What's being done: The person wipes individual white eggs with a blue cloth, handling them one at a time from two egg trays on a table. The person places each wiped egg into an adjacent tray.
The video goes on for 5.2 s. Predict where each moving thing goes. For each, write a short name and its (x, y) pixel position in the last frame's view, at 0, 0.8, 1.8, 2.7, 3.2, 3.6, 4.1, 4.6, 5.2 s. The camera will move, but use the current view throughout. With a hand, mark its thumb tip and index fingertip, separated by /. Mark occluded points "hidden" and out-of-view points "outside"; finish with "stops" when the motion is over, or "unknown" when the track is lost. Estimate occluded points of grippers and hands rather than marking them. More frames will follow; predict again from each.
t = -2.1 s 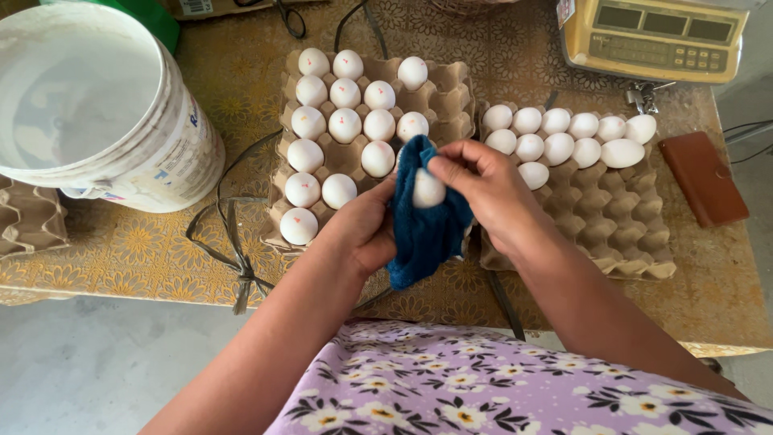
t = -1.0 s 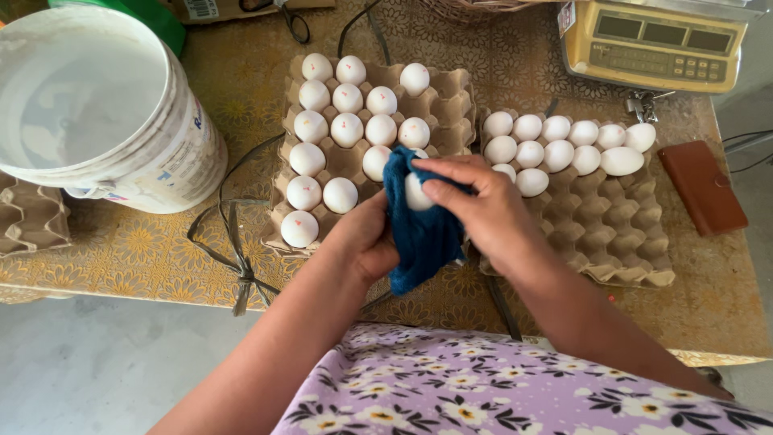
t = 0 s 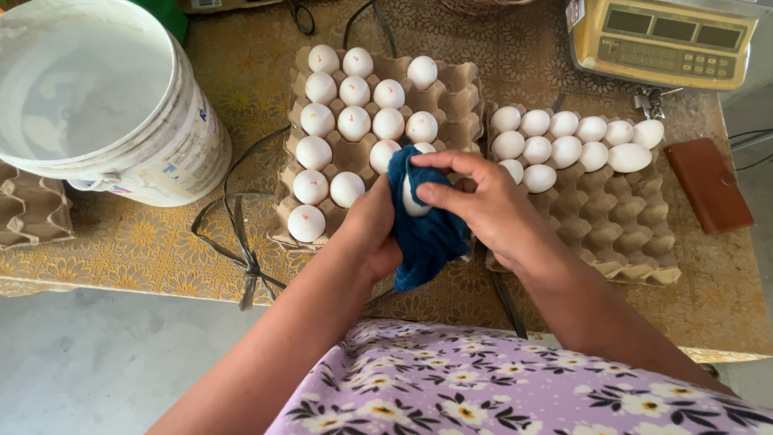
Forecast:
white egg: (419, 195) (420, 186) (430, 191) (438, 178) (444, 175) (443, 186) (436, 190) (436, 194) (442, 187)
left hand: (400, 165)/(432, 170) (402, 167)/(434, 172) (401, 166)/(433, 174) (407, 158)/(449, 173) (416, 168)/(447, 169) (413, 169)/(445, 176) (411, 173)/(438, 178) (410, 174)/(436, 176) (414, 172)/(433, 168)
right hand: (428, 193)/(420, 170) (478, 140)/(458, 149) (449, 183)/(427, 182) (461, 155)/(449, 154) (462, 153)/(468, 133) (446, 173)/(439, 163) (431, 183)/(434, 172) (427, 187)/(429, 174) (436, 181)/(434, 153)

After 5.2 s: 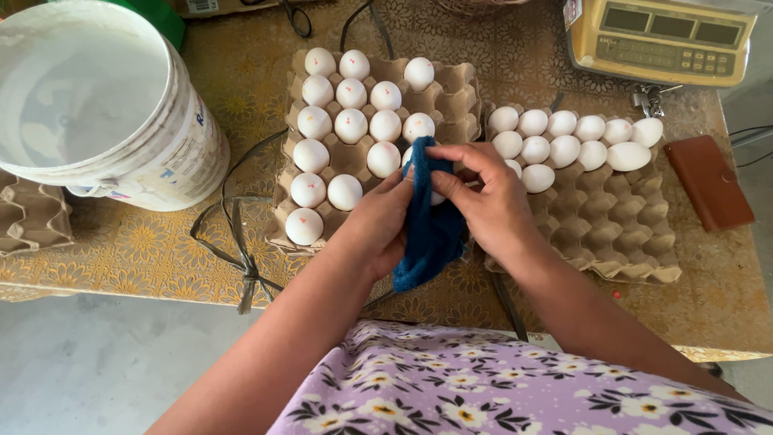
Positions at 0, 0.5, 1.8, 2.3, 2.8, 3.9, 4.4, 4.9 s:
white egg: (438, 186) (423, 190) (424, 193) (429, 188) (434, 183) (427, 192) (425, 179) (433, 180)
right hand: (432, 180)/(430, 152) (428, 199)/(420, 179) (432, 201)/(421, 182) (432, 201)/(426, 187) (461, 154)/(446, 153) (422, 190)/(428, 164) (475, 147)/(459, 151) (445, 169)/(431, 153)

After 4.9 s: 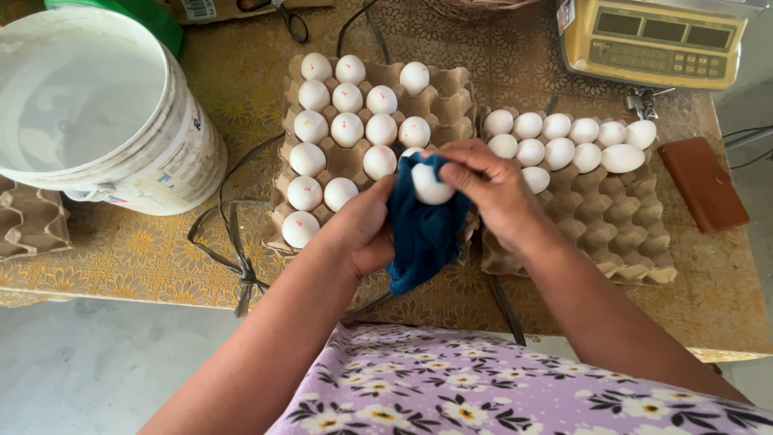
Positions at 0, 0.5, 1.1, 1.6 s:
right hand: (443, 171)/(429, 156) (444, 163)/(433, 159) (449, 153)/(431, 154) (447, 159)/(437, 150)

